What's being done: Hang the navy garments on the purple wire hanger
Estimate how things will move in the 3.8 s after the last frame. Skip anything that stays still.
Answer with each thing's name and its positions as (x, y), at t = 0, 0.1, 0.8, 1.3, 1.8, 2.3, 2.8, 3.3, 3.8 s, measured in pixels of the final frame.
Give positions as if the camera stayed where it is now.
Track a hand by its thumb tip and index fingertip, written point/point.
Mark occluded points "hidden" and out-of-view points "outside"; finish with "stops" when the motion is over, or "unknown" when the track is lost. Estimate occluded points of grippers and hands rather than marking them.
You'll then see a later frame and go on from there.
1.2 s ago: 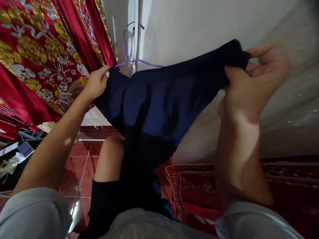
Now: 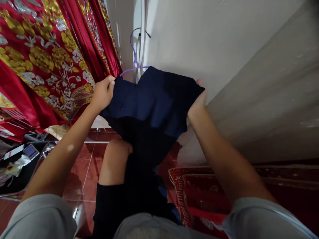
navy garment: (147, 116) (147, 116) (123, 157) (132, 110) (128, 118) (140, 132) (139, 129) (139, 129) (136, 121)
purple wire hanger: (136, 68) (136, 68) (125, 104) (148, 48) (143, 68) stops
left hand: (118, 81)/(116, 86) (117, 78)/(116, 85) (145, 97)/(150, 100) (103, 109)/(110, 106) (118, 133)/(118, 133) (138, 146)/(138, 141) (139, 145)/(140, 145) (138, 145)/(133, 141) (144, 142)/(137, 138)
right hand: (194, 71)/(177, 83) (212, 64)/(188, 74) unknown

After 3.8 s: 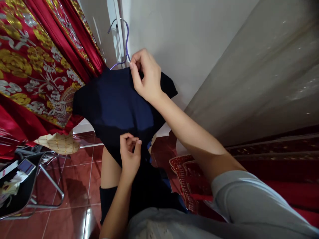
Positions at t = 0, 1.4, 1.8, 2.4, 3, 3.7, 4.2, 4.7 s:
navy garment: (127, 119) (145, 119) (141, 140) (132, 130) (132, 122) (136, 116) (148, 112) (152, 109)
purple wire hanger: (126, 61) (126, 61) (126, 61) (126, 61) (134, 69) (124, 68) (131, 60) (138, 40)
left hand: (139, 140)/(132, 137) (109, 114)/(111, 117) unknown
right hand: (131, 64)/(129, 68) (116, 135)/(115, 120) (135, 120)/(139, 122) (145, 102)/(142, 98) (149, 98)/(148, 102) (165, 84)/(167, 89) unknown

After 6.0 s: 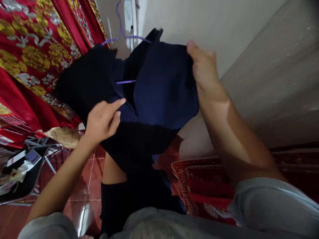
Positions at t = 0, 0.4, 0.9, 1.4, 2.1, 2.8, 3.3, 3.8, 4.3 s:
navy garment: (145, 116) (144, 119) (141, 123) (142, 124) (131, 119) (138, 121) (136, 121) (141, 119) (146, 147)
purple wire hanger: (123, 40) (134, 68) stops
left hand: (117, 112)/(123, 100) (139, 134)/(135, 133) (140, 145)/(134, 136) (143, 146)/(144, 147) (152, 149)/(152, 154) (143, 90)/(145, 88) (137, 76)/(134, 83) unknown
right hand: (185, 41)/(181, 57) (199, 81)/(204, 80) (137, 143)/(139, 141) (147, 139)/(146, 141) (145, 83)/(145, 88) (147, 81)/(151, 93) (139, 98)/(141, 104) (144, 135)/(145, 135) (142, 143)/(139, 140)

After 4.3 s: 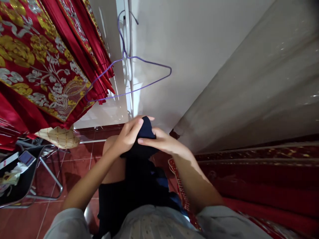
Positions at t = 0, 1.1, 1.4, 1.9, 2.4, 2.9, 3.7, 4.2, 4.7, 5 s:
navy garment: (141, 146) (137, 125) (137, 124) (141, 109) (139, 113) (133, 117) (122, 132) (119, 124) (123, 121) (135, 123)
purple wire hanger: (128, 68) (132, 67) (131, 68) (121, 58) (121, 59) (85, 71) (133, 82) (134, 59) stops
left hand: (144, 121)/(152, 127) (95, 109)/(97, 110) (95, 88)/(97, 78) (89, 82)/(91, 80) (100, 79)/(96, 77) (97, 69)/(100, 75) unknown
right hand: (136, 142)/(134, 140) (149, 91)/(164, 95) (154, 86)/(157, 85) unknown

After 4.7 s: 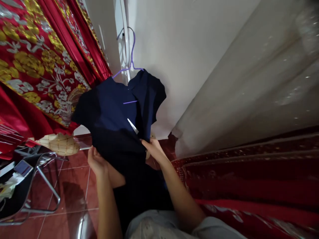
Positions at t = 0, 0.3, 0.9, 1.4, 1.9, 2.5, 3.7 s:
navy garment: (125, 126) (137, 127) (135, 127) (136, 126) (134, 127) (134, 126) (137, 118)
left hand: (92, 148)/(96, 147) (122, 148)/(121, 146) (138, 151)/(136, 147) (138, 151)/(138, 146) (130, 151)/(130, 155) (132, 151)/(125, 158) (138, 154)/(142, 151)
right hand: (140, 140)/(142, 145) (138, 142)/(144, 152) (138, 151)/(144, 154) (140, 147)/(142, 146) (133, 148)/(134, 149) (138, 143)/(138, 147) (138, 89)/(139, 83)

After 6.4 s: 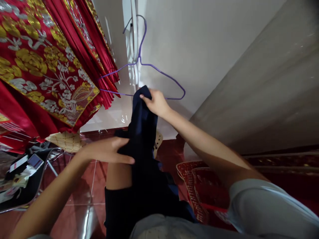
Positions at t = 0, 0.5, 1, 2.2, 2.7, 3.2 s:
navy garment: (142, 133) (142, 123) (156, 132) (164, 113) (158, 112) (161, 112)
purple wire hanger: (140, 73) (140, 73) (164, 60) (151, 58) (149, 58) (127, 46)
left hand: (134, 159)/(135, 154) (128, 122)/(128, 112) (124, 144)/(116, 146) (124, 71)/(127, 71) (110, 90)/(109, 93) (109, 52)/(122, 61)
right hand: (141, 96)/(142, 97) (148, 80)/(149, 91) (169, 90)/(179, 93) unknown

